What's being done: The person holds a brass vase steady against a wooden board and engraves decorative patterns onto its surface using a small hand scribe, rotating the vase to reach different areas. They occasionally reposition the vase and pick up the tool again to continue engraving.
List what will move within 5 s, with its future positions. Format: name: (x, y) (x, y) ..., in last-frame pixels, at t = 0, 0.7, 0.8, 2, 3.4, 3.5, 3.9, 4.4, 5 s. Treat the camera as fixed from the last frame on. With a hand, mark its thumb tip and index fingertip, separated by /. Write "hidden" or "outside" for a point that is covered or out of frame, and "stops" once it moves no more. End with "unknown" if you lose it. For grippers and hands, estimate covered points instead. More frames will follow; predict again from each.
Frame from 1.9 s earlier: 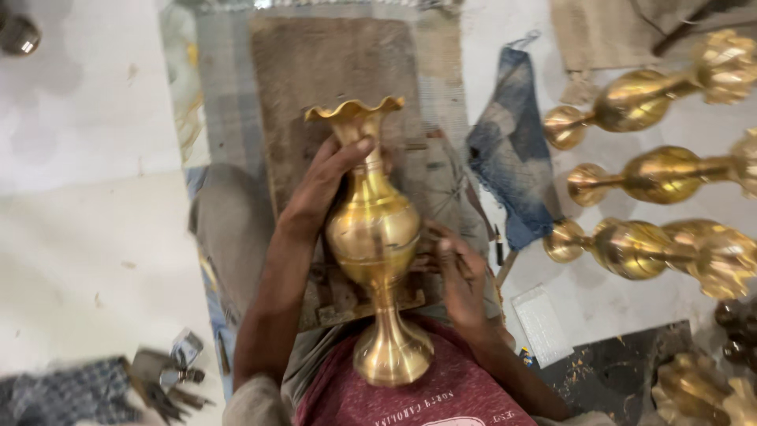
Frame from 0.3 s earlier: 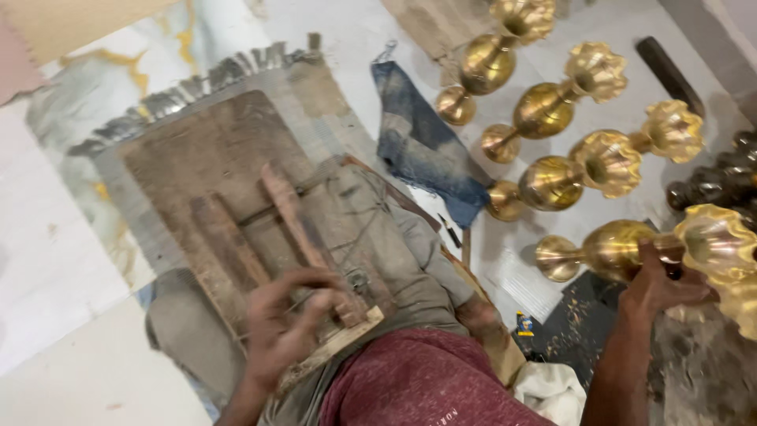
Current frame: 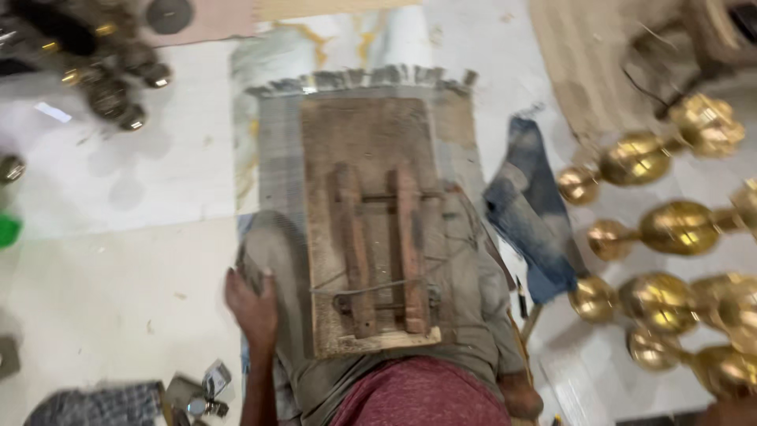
brass vase with fluted rim: hidden outside outside hidden outside (89, 421) (265, 269) (365, 240) (365, 238)
small hand scribe: hidden hidden hidden (486, 246) (479, 243) (479, 249) (494, 258) (519, 263) (460, 254)
left hand: (271, 253)/(236, 247) (220, 311)/(225, 307) (211, 336)/(218, 333) (270, 384)/(271, 383) (160, 420)/(159, 416) (194, 379)/(193, 374) (336, 311)/(351, 296) (401, 289)/(397, 267) (407, 292)/(391, 258)
right hand: (645, 354)/(693, 368) (511, 258)/(514, 250) (515, 244)/(511, 237) (495, 203)/(489, 209) (470, 219)/(462, 226) (471, 222)/(465, 228) (488, 230)/(482, 234) (511, 237)/(515, 233) (447, 245)/(447, 235)

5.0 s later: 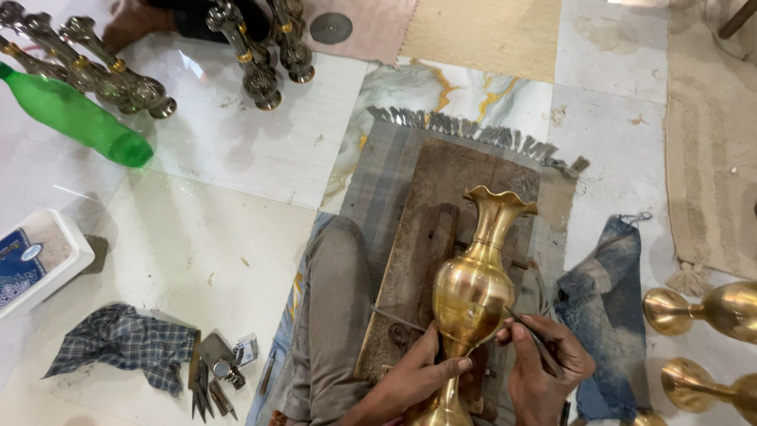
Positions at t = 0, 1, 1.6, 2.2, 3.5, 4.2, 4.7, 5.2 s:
brass vase with fluted rim: (473, 296) (470, 311) (473, 320) stops
small hand scribe: (536, 342) (531, 331) (535, 338) (529, 346) (523, 364) (519, 377) (516, 391) (510, 396)
left hand: (470, 357)/(458, 315) (474, 374)/(457, 333) (473, 379)/(450, 342) (470, 391)/(457, 348) (469, 391)/(452, 350) (465, 390)/(453, 349) (462, 390)/(450, 343) (461, 392)/(442, 339)
right hand: (524, 327)/(527, 317) (507, 311)/(512, 317) (505, 320)/(513, 323) (496, 324)/(513, 334) (489, 335)/(506, 342) (489, 342)/(500, 358) (484, 358)/(498, 370) (479, 360)/(490, 366)

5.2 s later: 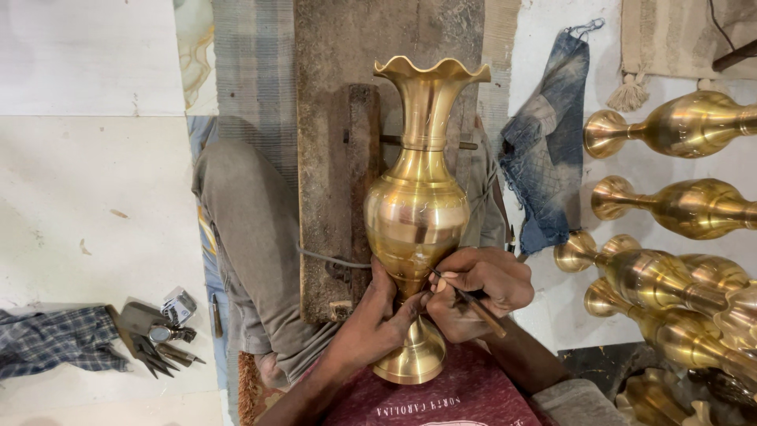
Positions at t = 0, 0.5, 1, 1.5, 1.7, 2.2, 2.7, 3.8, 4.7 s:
brass vase with fluted rim: (416, 217) (413, 216) (422, 220) (483, 250) (481, 253) (490, 249) (497, 216) (524, 269) (440, 274)
small hand scribe: (471, 303) (489, 233) (505, 216) hidden hidden hidden hidden hidden (541, 273)
left hand: (418, 299)/(388, 242) (379, 281)/(348, 227) (432, 250)/(380, 175) (486, 355)/(377, 132) (474, 350)/(357, 145) (469, 330)/(373, 128) (483, 307)/(414, 48) (474, 329)/(541, 338) (424, 274)/(435, 337)
right hand: (433, 273)/(446, 275) (500, 230)/(489, 207) (446, 252)/(469, 229) (502, 320)/(571, 252) (494, 321)/(569, 242) (505, 315)/(561, 183) (511, 280)/(565, 153) (463, 307)/(571, 187) (448, 346)/(500, 312)

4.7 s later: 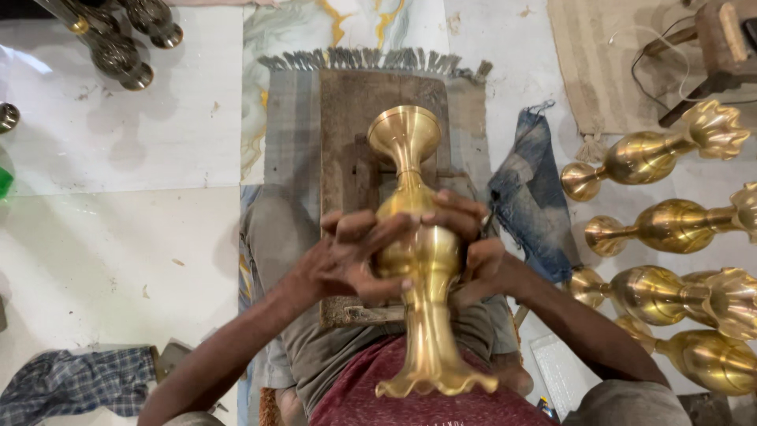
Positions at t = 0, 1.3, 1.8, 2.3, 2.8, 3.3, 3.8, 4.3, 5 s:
brass vase with fluted rim: (419, 240) (407, 275) (405, 276) (406, 275) (406, 274) (408, 281) (404, 274) (390, 238) (404, 240)
small hand scribe: (487, 225) (485, 309) (464, 306) (461, 309) (458, 309) (478, 299) (414, 193) (430, 245) (456, 328)
left hand: (414, 260)/(417, 281) (389, 293)/(405, 334) (397, 303)/(402, 335) (401, 304)/(403, 335) (399, 308)/(404, 334) (395, 308)/(407, 335) (441, 345)/(420, 343) (335, 247)/(321, 205) (416, 177)/(410, 165)
right hand: (435, 306)/(458, 249) (523, 305)/(462, 302) (440, 305)/(442, 295) (433, 302)/(444, 298) (432, 302)/(442, 299) (456, 286)/(458, 288) (433, 216)/(392, 208) (456, 253)/(451, 221) (438, 316)/(434, 313)

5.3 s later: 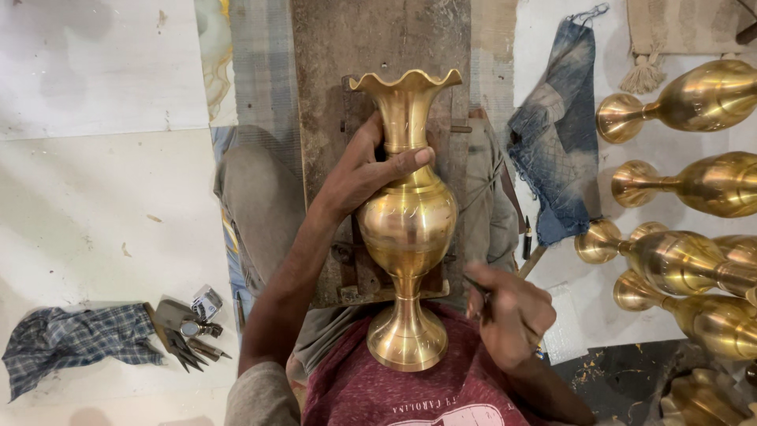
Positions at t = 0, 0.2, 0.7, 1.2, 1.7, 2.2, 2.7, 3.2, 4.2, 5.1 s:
brass vase with fluted rim: (407, 219) (409, 223) (418, 235) (429, 238) (430, 240) (427, 237) (424, 237) (422, 234) (423, 230) (415, 211)
small hand scribe: (491, 302) (489, 283) (476, 270) (476, 271) (474, 275) (463, 284) (460, 288) (460, 294) (459, 317) (492, 268)
left hand: (426, 155)/(417, 119) (427, 159)/(417, 118) (431, 171)/(425, 129) (434, 168)/(427, 128) (434, 169)/(428, 123) (435, 169)/(426, 127) (433, 169)/(425, 128) (434, 169)/(426, 128) (434, 169)/(425, 129) (429, 148)/(424, 122)
right hand: (511, 298)/(480, 279) (467, 264)/(470, 256) (446, 246)/(453, 253) (434, 249)/(450, 251) (449, 254)/(452, 260) (437, 255)/(443, 262) (421, 259)/(448, 270) (421, 267)/(446, 276) (420, 284)/(442, 293) (465, 255)/(471, 248)

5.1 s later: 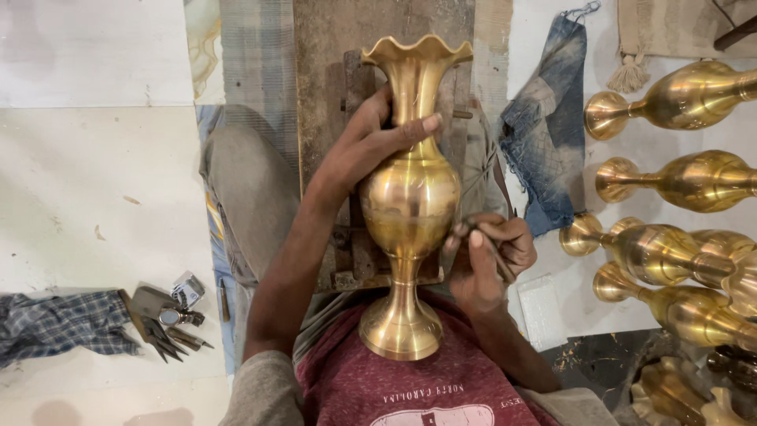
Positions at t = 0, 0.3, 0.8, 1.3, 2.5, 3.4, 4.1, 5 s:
brass vase with fluted rim: (409, 198) (409, 192) (408, 156) stops
small hand scribe: (491, 251) (472, 296) (454, 313) (431, 308) (508, 237) (537, 235) hidden hidden
left hand: (433, 127)/(425, 103) (437, 108)/(429, 96) (435, 71)/(414, 75) (365, 233)/(355, 206) (424, 252)/(373, 198) (252, 166)/(234, 159) (255, 127)/(220, 111) (130, 333)/(94, 348)
right hand: (465, 238)/(470, 231) (455, 273)/(445, 255) (432, 325)/(431, 296) (420, 322)/(410, 313) (483, 225)/(488, 214) (530, 230)/(544, 213) (528, 256)/(542, 271) (463, 186)/(470, 161)

